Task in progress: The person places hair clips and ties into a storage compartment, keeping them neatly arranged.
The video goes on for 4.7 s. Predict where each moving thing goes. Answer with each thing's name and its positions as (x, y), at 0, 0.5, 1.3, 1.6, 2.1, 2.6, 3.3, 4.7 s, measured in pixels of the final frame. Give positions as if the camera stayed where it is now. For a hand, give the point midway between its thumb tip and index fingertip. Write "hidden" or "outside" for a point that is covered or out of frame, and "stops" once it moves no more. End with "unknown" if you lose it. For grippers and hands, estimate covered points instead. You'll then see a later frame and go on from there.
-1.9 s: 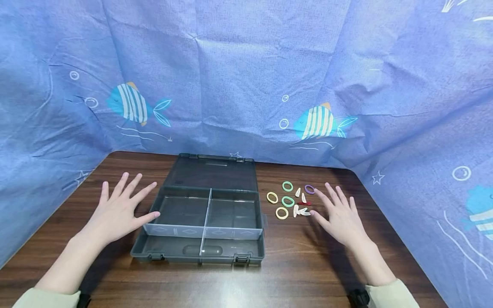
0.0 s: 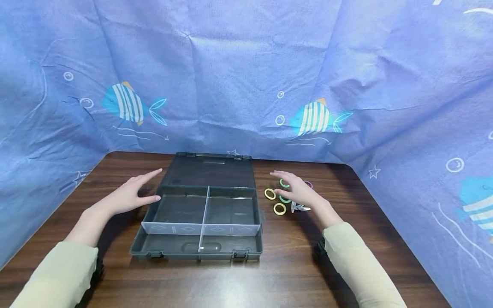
yellow hair tie: (270, 194) (270, 194) (270, 194) (270, 194) (271, 196) (271, 196) (264, 191) (232, 172)
right hand: (273, 184) (265, 192) (267, 190) (268, 192) (269, 193) (268, 193) (262, 188) (229, 167)

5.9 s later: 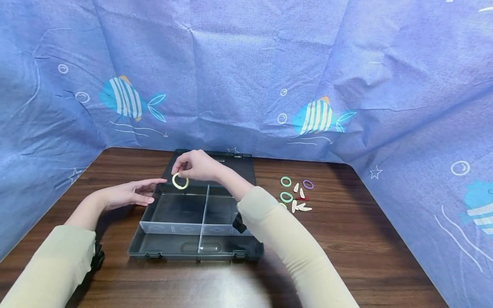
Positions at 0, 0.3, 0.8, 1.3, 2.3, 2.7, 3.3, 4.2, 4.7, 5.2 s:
yellow hair tie: (180, 181) (171, 188) (165, 204) (163, 217) (160, 224) stops
right hand: (174, 176) (165, 183) (160, 199) (161, 211) (165, 212) (170, 212) (193, 209) (231, 210) (251, 207) (264, 205)

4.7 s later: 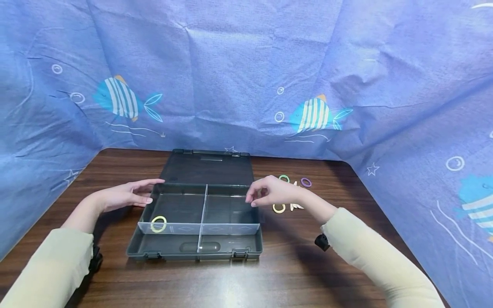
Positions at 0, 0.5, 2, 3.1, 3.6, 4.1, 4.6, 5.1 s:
yellow hair tie: (279, 207) (279, 207) (277, 206) (273, 203) (268, 199) (258, 190) (245, 183) (226, 177)
right hand: (249, 206) (262, 204) (275, 205) (271, 200) (265, 197) (255, 187) (242, 180) (222, 173)

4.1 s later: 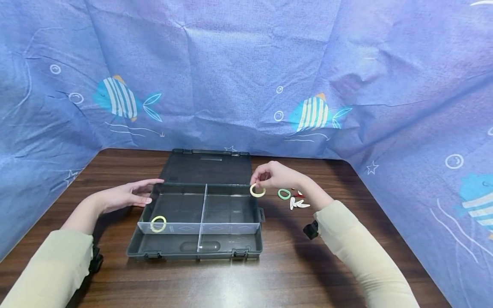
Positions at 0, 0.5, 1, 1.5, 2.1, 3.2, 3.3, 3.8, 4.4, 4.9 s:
yellow hair tie: (257, 190) (245, 183) (225, 177) (204, 181) (186, 187) (179, 215) (178, 216) (174, 221) stops
right hand: (254, 187) (241, 179) (221, 173) (200, 176) (184, 182) (176, 212) (175, 212) (171, 217) (171, 220) (177, 220)

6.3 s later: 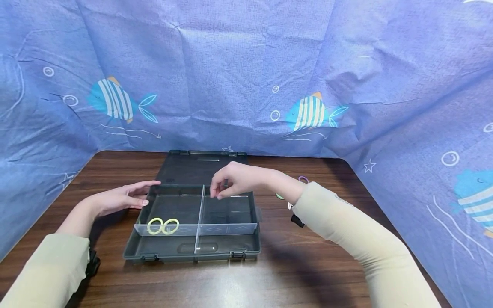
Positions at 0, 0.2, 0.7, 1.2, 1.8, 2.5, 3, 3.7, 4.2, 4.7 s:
right hand: (214, 199) (224, 196) (251, 191) (269, 183) (279, 183) (281, 189) (282, 189) (280, 192) (280, 191) (275, 188)

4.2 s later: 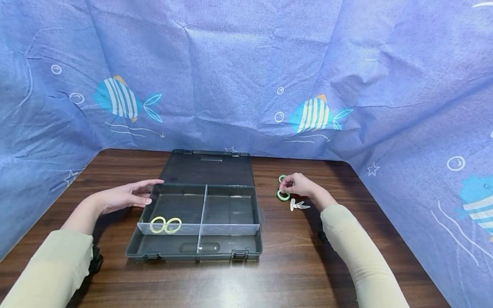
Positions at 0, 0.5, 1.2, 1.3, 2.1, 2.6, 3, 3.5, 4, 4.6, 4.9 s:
green hair tie: (283, 195) (280, 192) (270, 180) (268, 178) (252, 167) (235, 177) (218, 190) (205, 201) (198, 209) (196, 209) (193, 211)
right hand: (282, 192) (278, 189) (268, 178) (266, 176) (249, 164) (232, 173) (215, 185) (201, 196) (193, 203) (191, 203) (187, 206)

